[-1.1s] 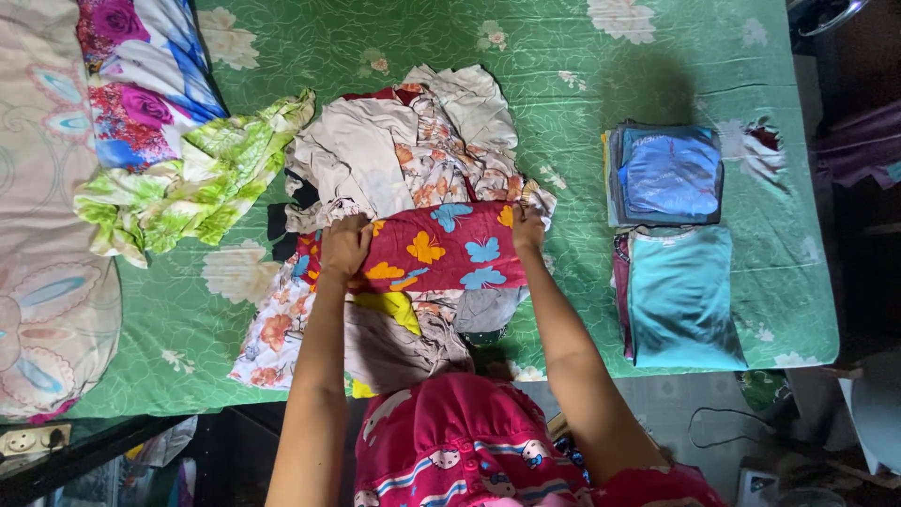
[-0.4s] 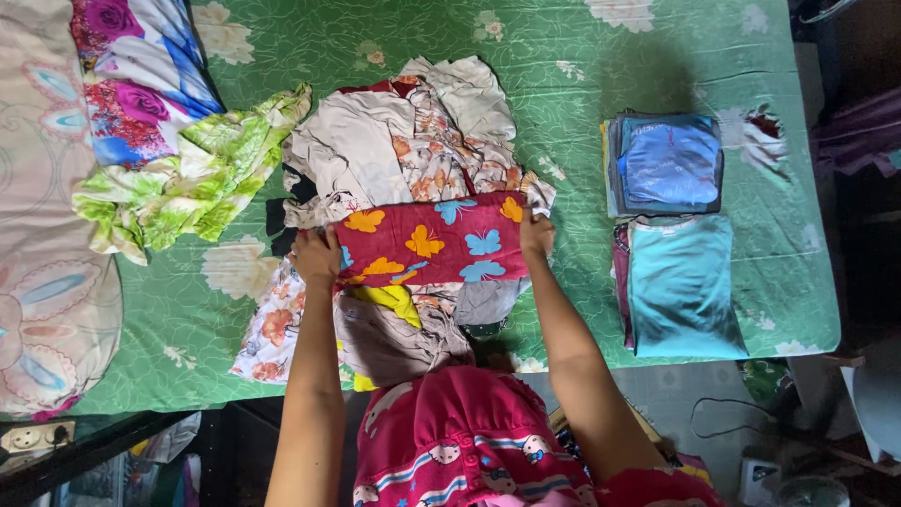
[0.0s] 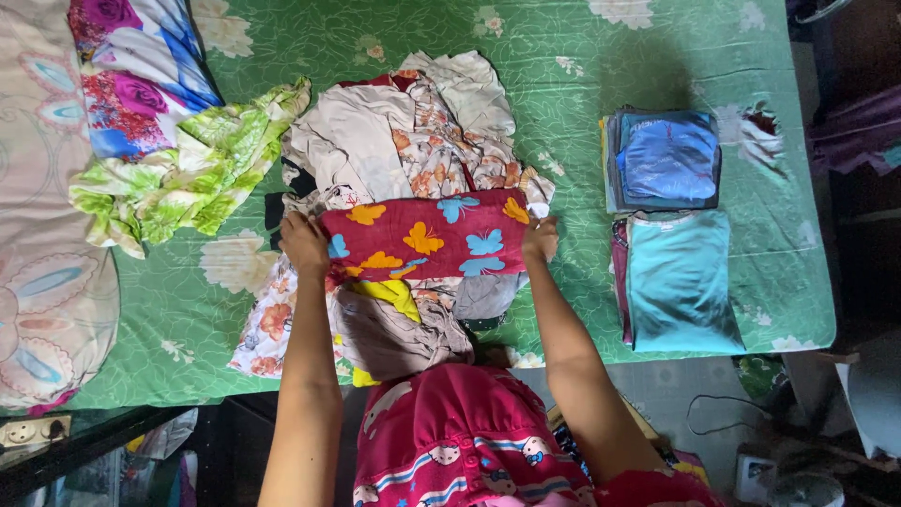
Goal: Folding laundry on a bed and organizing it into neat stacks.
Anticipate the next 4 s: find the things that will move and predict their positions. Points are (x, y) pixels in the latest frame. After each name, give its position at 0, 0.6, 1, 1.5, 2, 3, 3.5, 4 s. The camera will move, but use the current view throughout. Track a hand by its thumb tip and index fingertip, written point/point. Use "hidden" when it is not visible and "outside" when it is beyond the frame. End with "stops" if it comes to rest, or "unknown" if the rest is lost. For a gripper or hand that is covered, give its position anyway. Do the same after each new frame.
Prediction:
red butterfly-print garment: (422, 238) (418, 240) (414, 241) (422, 243) (462, 243) (440, 245) (434, 248) (418, 259)
left hand: (313, 213)/(302, 215) (392, 257)/(382, 224) (386, 255)/(373, 222) (390, 257)/(386, 220) (422, 262)/(418, 224) (366, 267)/(340, 241) (400, 253)/(384, 250) (381, 256)/(368, 258)
right hand: (535, 215)/(544, 220) (488, 237)/(510, 211) (508, 223)/(522, 235) (522, 223)/(527, 229) (564, 221)/(582, 217) (403, 267)/(406, 243) (480, 226)/(492, 214) (455, 252)/(456, 251)

